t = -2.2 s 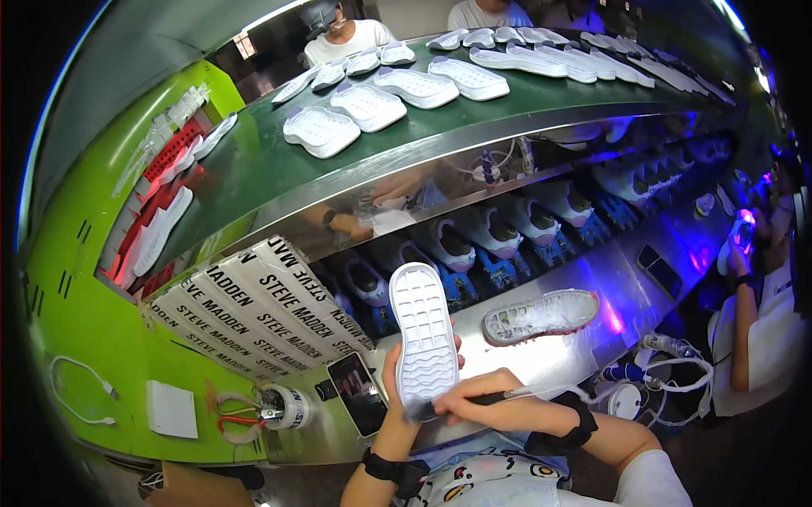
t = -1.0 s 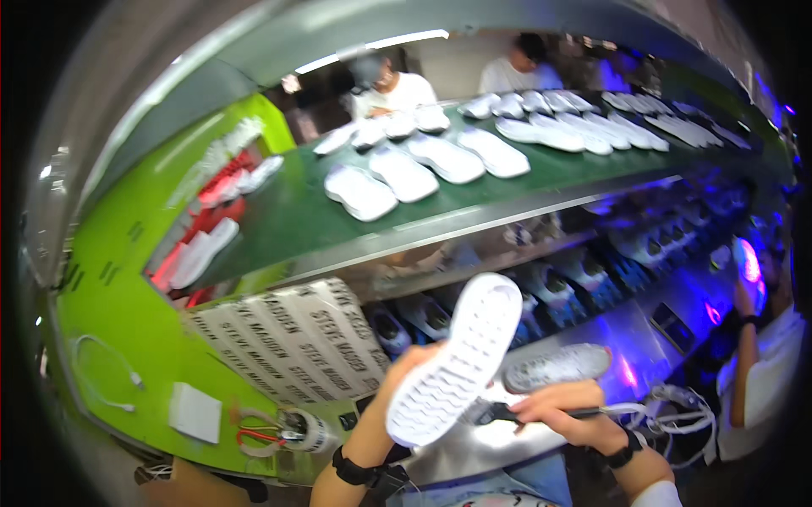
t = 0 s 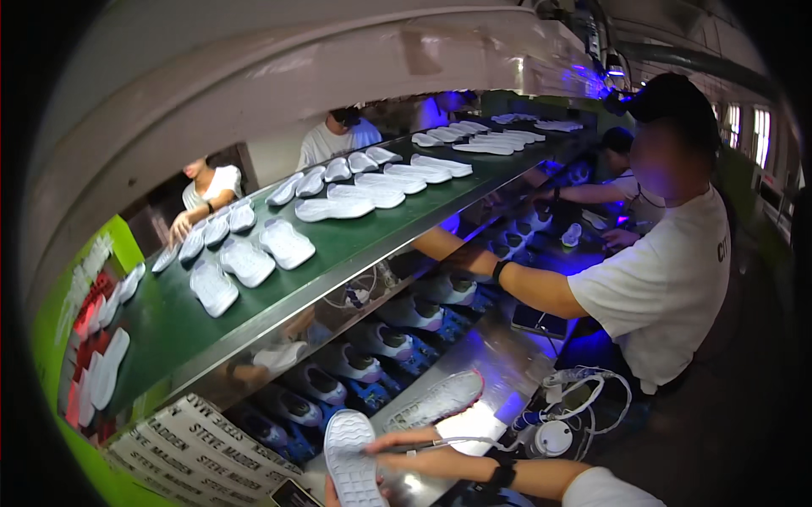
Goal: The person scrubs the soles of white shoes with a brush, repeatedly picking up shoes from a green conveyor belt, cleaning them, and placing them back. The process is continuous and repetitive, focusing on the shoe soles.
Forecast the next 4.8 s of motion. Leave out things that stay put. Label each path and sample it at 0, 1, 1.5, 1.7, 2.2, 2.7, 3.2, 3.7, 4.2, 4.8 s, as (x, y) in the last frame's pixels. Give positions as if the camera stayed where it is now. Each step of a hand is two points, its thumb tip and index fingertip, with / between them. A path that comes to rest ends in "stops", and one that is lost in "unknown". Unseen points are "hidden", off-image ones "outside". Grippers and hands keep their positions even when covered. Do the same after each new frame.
black brush with hose: (403, 447) (429, 491) outside (396, 497) (419, 488) (444, 456) (409, 484) (412, 444) (420, 466) (442, 472)
white shoe sole: (353, 463) (390, 490) (349, 465) (345, 460) (385, 448) (391, 458) (357, 428) (361, 442) (371, 446) (365, 447)
left hand: (329, 468)/(358, 456) (390, 463)/(403, 472) (329, 472)/(351, 443) (322, 468)/(347, 439) (353, 448)/(385, 444) (383, 441)/(400, 447) (327, 440)/(371, 417) (332, 450)/(368, 425) (343, 459)/(380, 440) (335, 459)/(377, 436)
right hand: (385, 460)/(371, 451) (434, 497)/(421, 503) outside/(366, 505) (380, 505)/(368, 501) (407, 498)/(408, 499) (430, 475)/(421, 476) (399, 481)/(396, 487) (415, 416)/(406, 440) (404, 449)/(407, 473) (424, 467)/(424, 485)

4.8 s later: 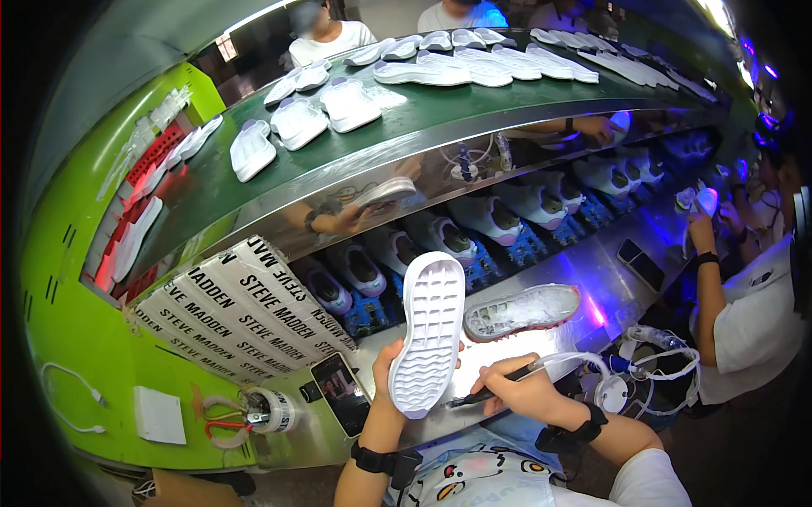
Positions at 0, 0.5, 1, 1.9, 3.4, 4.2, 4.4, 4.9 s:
black brush with hose: (499, 384) (474, 401) (478, 397) (493, 397) (477, 404) stops
white shoe sole: (429, 335) (438, 339) (454, 343) (453, 343) (444, 344) (466, 359) (475, 364) (463, 356)
left hand: (394, 340)/(444, 325) (405, 344)/(457, 336) (418, 347)/(464, 340) (421, 344)/(470, 340) (414, 343)/(463, 330) (428, 351)/(478, 357) (439, 357)/(482, 366) (431, 350)/(474, 350)
right hand: (484, 373)/(475, 393) (458, 395)/(454, 410) (453, 391)/(450, 410) (459, 395)/(455, 414) (465, 387)/(456, 410) (449, 413)/(452, 430) (448, 418)/(454, 434) (448, 408)/(449, 426)

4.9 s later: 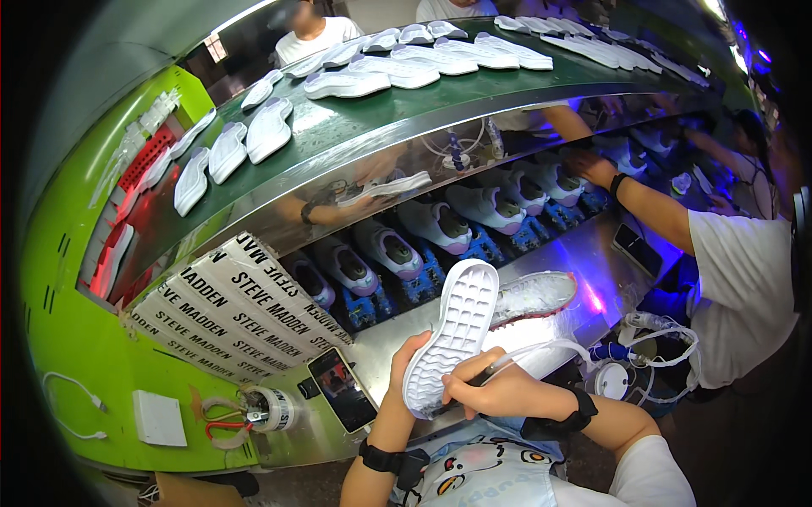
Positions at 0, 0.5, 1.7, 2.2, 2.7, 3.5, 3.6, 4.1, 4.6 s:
black brush with hose: (477, 380) (495, 377) (475, 378) (465, 396) (468, 362) (526, 387) (506, 426) (535, 362) (574, 351)
white shoe sole: (453, 337) (431, 334) (427, 341) (429, 343) (428, 351) (388, 357) (394, 350) (126, 237) (115, 225)
white shoe sole: (190, 181) (190, 181) (190, 181) (190, 181) (190, 181) (190, 181) (190, 181) (190, 181) (149, 188)
left hand: (422, 335)/(463, 331) (407, 329)/(447, 315) (402, 336)/(438, 314) (405, 338)/(444, 317) (400, 343)/(441, 324) (364, 353)/(406, 328) (374, 344)/(406, 316) (152, 260)/(170, 228) (193, 203)/(182, 199)
right hand: (446, 382)/(449, 402) (484, 354)/(479, 382) (481, 350)/(464, 372) (461, 379)/(450, 391) (466, 340)/(454, 357) (558, 359)/(523, 388) (518, 398)/(497, 421) (561, 336)/(534, 362) (594, 330)/(570, 345)

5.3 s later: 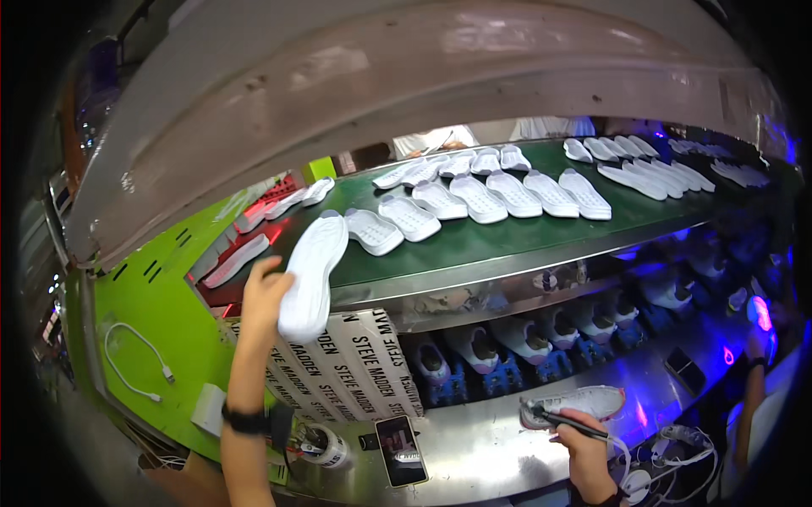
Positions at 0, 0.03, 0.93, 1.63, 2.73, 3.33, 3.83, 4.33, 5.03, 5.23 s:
black brush with hose: (568, 422) (572, 420) (493, 484) (533, 440) (559, 461) (586, 429) (613, 416) (546, 434) (552, 474) (574, 470)
white shoe sole: (311, 275) (309, 293) (479, 428) (493, 424) (541, 431) (527, 401) (233, 252) stops
white shoe sole: (372, 231) (372, 231) (372, 231) (372, 231) (372, 231) (372, 231) (333, 230) (506, 436) (543, 441) (525, 457)
left hand: (290, 280)/(289, 268) (288, 295)/(287, 277) (448, 426)/(482, 426) (460, 425)/(497, 405) (513, 440)/(530, 422) (497, 388)/(518, 388) (321, 232)/(318, 237) (467, 449)/(502, 435) (523, 431)/(535, 434) (530, 425)/(538, 443)
right hand: (558, 434)/(559, 416) (564, 428)/(564, 411) (492, 492)/(475, 484) (521, 454)/(514, 440) (544, 468)/(537, 471) (595, 426)/(578, 434) (602, 430)/(607, 411) (536, 445)/(532, 431) (550, 485)/(533, 484) (568, 478)/(554, 477)

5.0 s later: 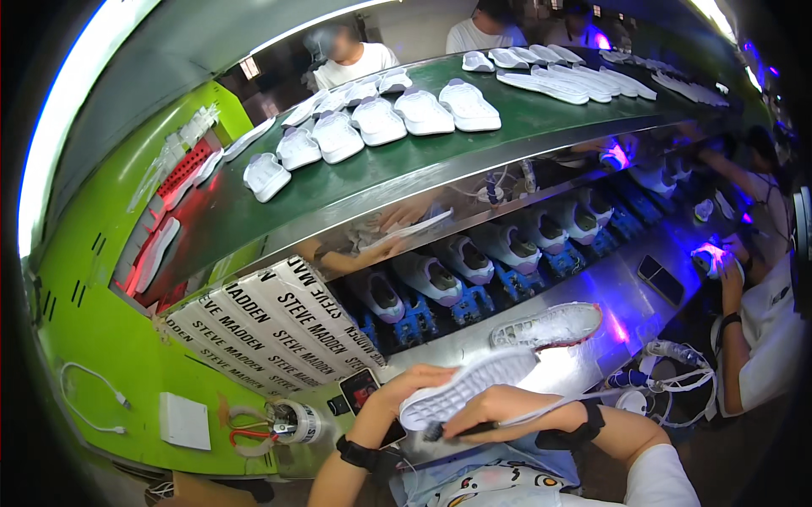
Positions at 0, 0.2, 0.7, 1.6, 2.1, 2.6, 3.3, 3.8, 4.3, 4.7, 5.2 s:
black brush with hose: (472, 428) (498, 425) (467, 425) (522, 397) (577, 335) (600, 332) (506, 406) (518, 413) (584, 357) (533, 397) (566, 369)
white shoe sole: (467, 387) (453, 403) (440, 350) (492, 362) (484, 363) (156, 243) stops
white shoe sole: (266, 176) (266, 176) (266, 176) (266, 176) (266, 176) (253, 181) (485, 378) (477, 339) (514, 373) (483, 346) (520, 318)
left hand: (446, 375)/(466, 375) (457, 367)/(474, 384) (416, 358)/(447, 331) (476, 346)/(499, 354) (477, 346)/(496, 342) (248, 192)/(232, 195) (446, 389)/(477, 375) (443, 349)/(482, 338) (475, 334)/(519, 341) (455, 357)/(491, 322) (489, 316)/(529, 309)
right hand: (471, 441)/(451, 438) (492, 433)/(475, 432) (451, 430)/(439, 419) (510, 407)/(506, 411) (572, 333)/(559, 351) (592, 349)/(590, 326) (509, 408)/(496, 392) (526, 427)/(503, 420) (585, 375)/(572, 364) (527, 415)/(512, 397) (564, 379)/(551, 387)

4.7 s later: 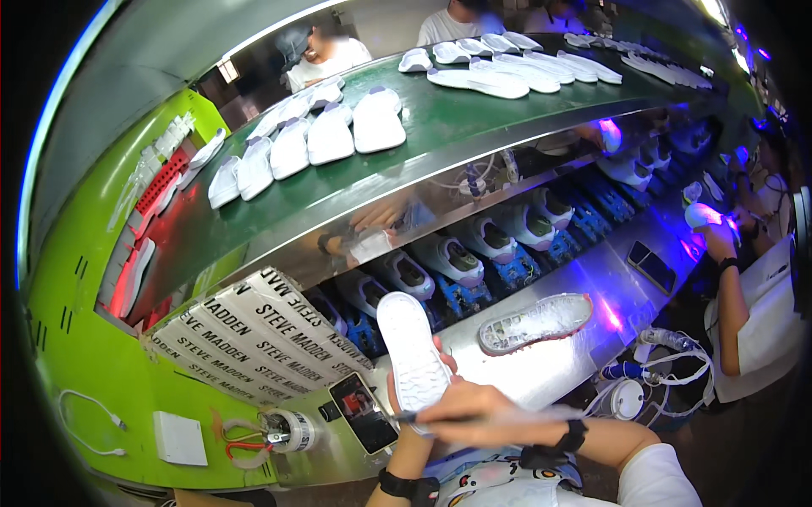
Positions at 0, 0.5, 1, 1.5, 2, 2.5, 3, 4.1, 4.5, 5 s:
black brush with hose: (447, 417) (476, 396) (535, 379) (555, 334) (563, 320) (565, 338) (512, 378) (513, 375) (545, 381) (573, 388)
white shoe sole: (414, 360) (444, 336) (486, 364) (142, 251) stops
white shoe sole: (225, 183) (225, 183) (225, 183) (225, 183) (222, 185) (238, 306) (465, 358) (477, 358) (481, 330) (547, 344)
left hand: (386, 369)/(423, 335) (412, 334)/(459, 325) (483, 341)/(496, 350) (192, 255)/(207, 228) (221, 218)/(218, 199) (218, 334)/(232, 303) (428, 368)/(456, 349) (447, 361)/(483, 334) (452, 330)/(504, 315) (524, 347)/(539, 333)
right hand: (440, 433)/(425, 415) (469, 406)/(461, 411) (528, 389)/(521, 391) (569, 336)/(553, 335) (560, 337)/(549, 316) (567, 351)/(552, 332) (506, 392)/(494, 375) (514, 389)/(505, 371) (536, 390)/(520, 395) (571, 402)/(561, 403)

